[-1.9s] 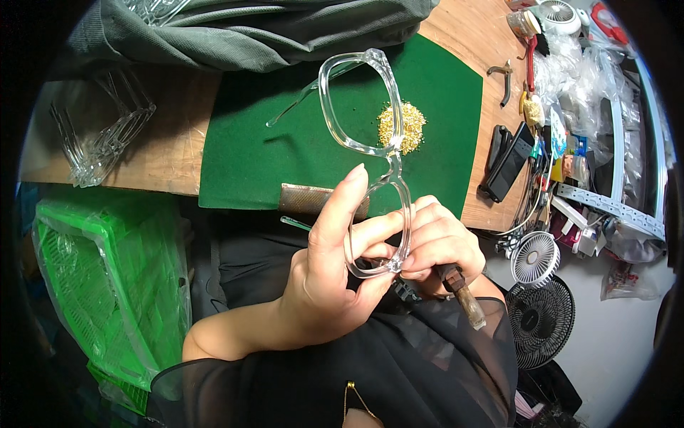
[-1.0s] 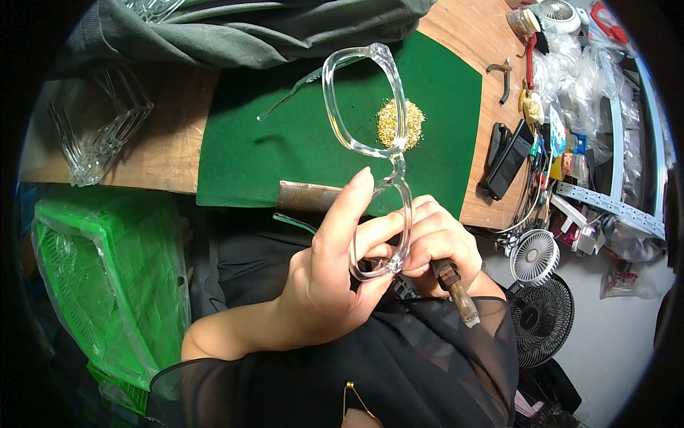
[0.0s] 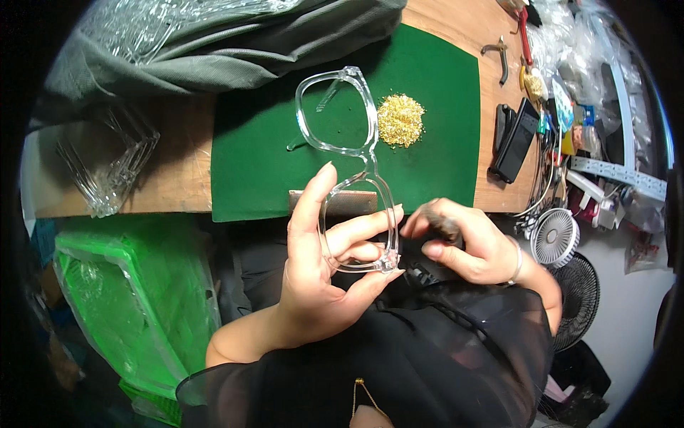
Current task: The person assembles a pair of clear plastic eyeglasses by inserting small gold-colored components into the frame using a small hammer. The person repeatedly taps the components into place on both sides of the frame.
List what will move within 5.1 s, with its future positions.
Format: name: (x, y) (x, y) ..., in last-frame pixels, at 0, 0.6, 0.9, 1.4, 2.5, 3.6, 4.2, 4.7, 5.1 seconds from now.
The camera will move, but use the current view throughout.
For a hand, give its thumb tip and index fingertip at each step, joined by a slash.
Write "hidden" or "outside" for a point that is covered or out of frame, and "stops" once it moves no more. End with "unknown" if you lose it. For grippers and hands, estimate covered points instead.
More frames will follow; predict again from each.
clear plastic eyeglass frame: (370, 163) (370, 159) (375, 160) (375, 154) (364, 153) (314, 125) (309, 122) (286, 114) (291, 117)
rusty pliers with padded jaws: (442, 226) (415, 257) (413, 257) (419, 259) (416, 253) (399, 191) stops
left hand: (389, 270)/(324, 162) (386, 271)/(325, 157) (394, 267)/(324, 158) (393, 266)/(331, 151) (385, 263)/(318, 146) (349, 262)/(263, 134) (300, 250)/(268, 130) (328, 252)/(241, 129) (351, 251)/(236, 129)
right hand: (420, 253)/(415, 233) (416, 283)/(420, 255) (412, 277)/(422, 255) (413, 292)/(411, 276) (411, 286)/(406, 270) (388, 207)/(387, 193) (384, 208)/(384, 193) stops

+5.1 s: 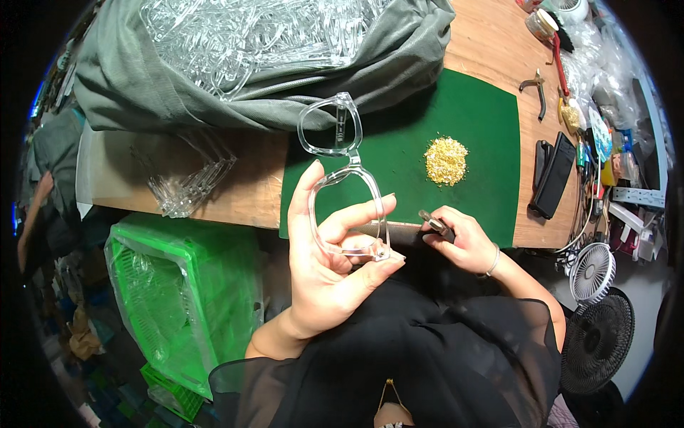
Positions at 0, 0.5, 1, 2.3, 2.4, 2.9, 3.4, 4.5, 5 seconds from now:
clear plastic eyeglass frame: (354, 160) (397, 178) (409, 184) (383, 161) (375, 163) (387, 152) (417, 162) (380, 183) (397, 181)
rusty pliers with padded jaws: (438, 226) (442, 264) (440, 269) (440, 220) (444, 214) (457, 206) (449, 226) (453, 193) (465, 189)
left hand: (392, 265)/(312, 165) (415, 268)/(360, 174) (412, 272)/(374, 183) (395, 267)/(338, 162) (383, 267)/(335, 164) (368, 240)/(343, 143) (425, 247)/(366, 151) (400, 268)/(328, 182) (421, 268)/(364, 184)
right hand: (428, 243)/(429, 228) (428, 288)/(432, 276) (432, 283)/(447, 271) (435, 238)/(435, 221) (432, 231)/(433, 219) (440, 215)/(440, 210) (441, 240)/(438, 228) (449, 198)/(454, 193) (451, 202)/(456, 198)

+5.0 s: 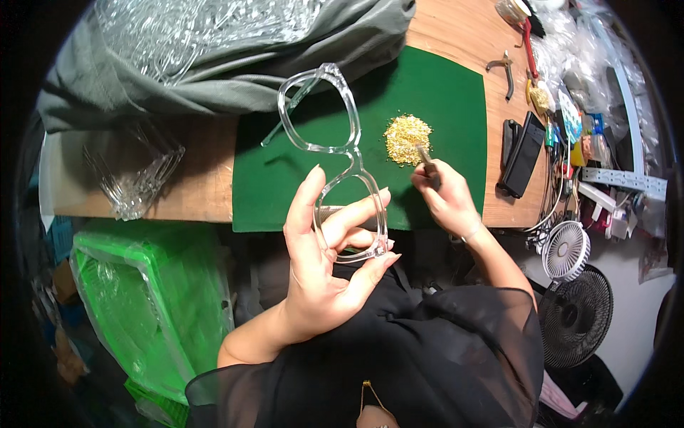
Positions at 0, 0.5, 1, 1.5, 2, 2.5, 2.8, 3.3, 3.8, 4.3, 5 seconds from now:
clear plastic eyeglass frame: (355, 160) (381, 163) (390, 162) (396, 167) (399, 170) (402, 174) (402, 173) (400, 175) (392, 174) stops
rusty pliers with padded jaws: (430, 169) (465, 259) (470, 257) (470, 251) (468, 240) (467, 264) (463, 275) (468, 270) (481, 246) (427, 266) (427, 264)
left hand: (388, 257)/(317, 166) (403, 262)/(341, 172) (403, 263)/(347, 167) (408, 268)/(355, 173) (416, 266)/(365, 180) (409, 271)/(362, 183) (407, 273)/(362, 186) (413, 275)/(360, 183) (401, 279)/(345, 177) (398, 277)/(342, 174) (399, 277)/(347, 171)
right hand: (415, 183)/(420, 179) (406, 259)/(409, 245) (409, 262)/(413, 247) (410, 262)/(414, 251) (412, 263)/(419, 251) (407, 269)/(418, 260) (407, 276)/(417, 260) (408, 278)/(415, 261) (431, 264)/(429, 237) (416, 291)/(423, 272) (411, 292)/(422, 280)

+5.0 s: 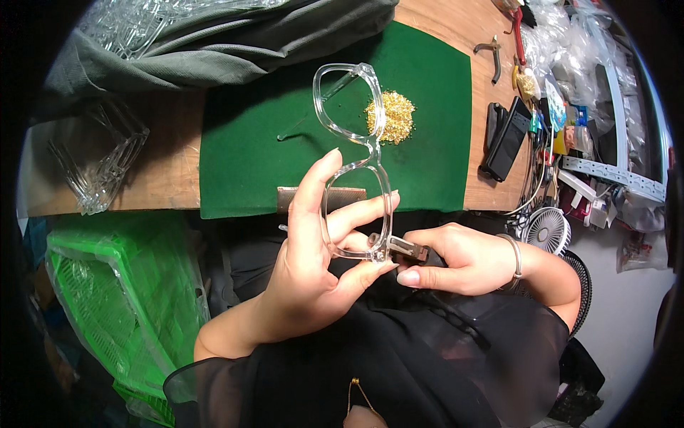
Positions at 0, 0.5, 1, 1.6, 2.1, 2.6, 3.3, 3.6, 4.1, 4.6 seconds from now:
clear plastic eyeglass frame: (374, 152) (373, 153) (376, 165) (373, 156) (367, 160) (323, 123) (323, 133) (294, 139) (278, 190) (367, 228)
rusty pliers with padded jaws: (414, 251) (410, 253) (401, 262) (408, 258) (393, 253) (409, 179) (397, 193) (405, 192) (393, 177) (387, 148)
left hand: (385, 267)/(329, 149) (385, 267)/(329, 150) (381, 275)/(330, 162) (384, 271)/(321, 150) (374, 266)/(323, 158) (340, 275)/(271, 131) (300, 273)/(276, 131) (317, 261)/(236, 139) (330, 294)/(245, 160) (353, 250)/(346, 200)
right hand: (398, 283)/(407, 268) (402, 285)/(410, 259) (392, 287)/(407, 269) (399, 290)/(398, 275) (387, 278)/(406, 255) (388, 196)/(390, 184) (384, 209)/(384, 193) (392, 212)/(390, 195) (402, 187)/(398, 156) (382, 158)/(391, 149)

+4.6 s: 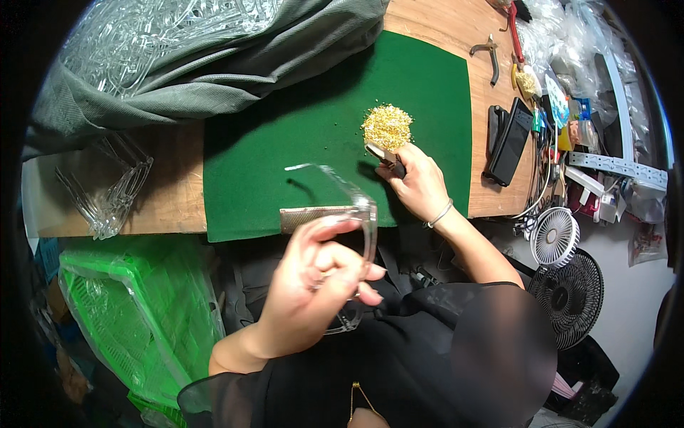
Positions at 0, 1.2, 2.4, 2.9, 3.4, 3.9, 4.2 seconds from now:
clear plastic eyeglass frame: (366, 248) (380, 270) (365, 279) (366, 285) (370, 291) stops
rusty pliers with padded jaws: (389, 162) (457, 255) (417, 260) (404, 270) (402, 277) (400, 273) (398, 273)
left hand: (352, 271)/(345, 222) (382, 305)/(387, 252) (374, 310)/(379, 264) (372, 316)/(377, 277) (368, 307)/(377, 289) (363, 305)/(373, 284) (361, 301)/(374, 283)
right hand: (385, 172)/(393, 162) (396, 262)/(401, 245) (413, 277)/(411, 258) (408, 279)/(406, 253) (402, 274)/(414, 256) (409, 268)/(406, 245) (405, 265)/(402, 244)

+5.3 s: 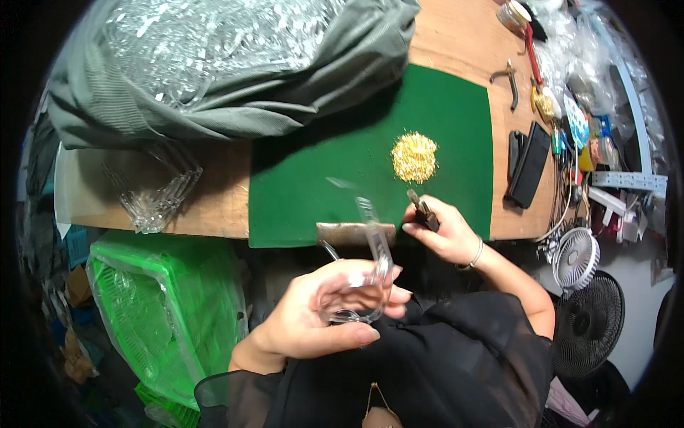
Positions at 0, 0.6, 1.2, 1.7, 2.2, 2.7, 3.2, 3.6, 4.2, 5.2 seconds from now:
clear plastic eyeglass frame: (366, 280) (339, 274) (383, 268) (397, 279) (401, 281) (400, 280) (401, 283) (401, 285) (406, 292) (388, 295)
rusty pliers with padded jaws: (423, 212) (417, 182) (467, 249) (466, 281) (470, 273) (467, 284) (469, 265) (469, 267) (472, 275) (425, 283)
left hand: (375, 334)/(387, 266) (367, 284)/(354, 248) (394, 289)/(394, 254) (400, 307)/(404, 270) (404, 308)/(409, 271) (405, 311)/(411, 276) (408, 311)/(411, 277) (406, 312)/(411, 277) (405, 310)/(410, 281) (395, 310)/(401, 286)
right hand: (407, 229)/(409, 218) (413, 191)/(420, 182) (413, 250)/(423, 240) (410, 281)/(416, 264) (412, 279)/(418, 265) (410, 281)/(417, 265) (411, 276)/(418, 260) (411, 279)/(416, 263) (419, 288)/(423, 271) (420, 297)/(420, 273)

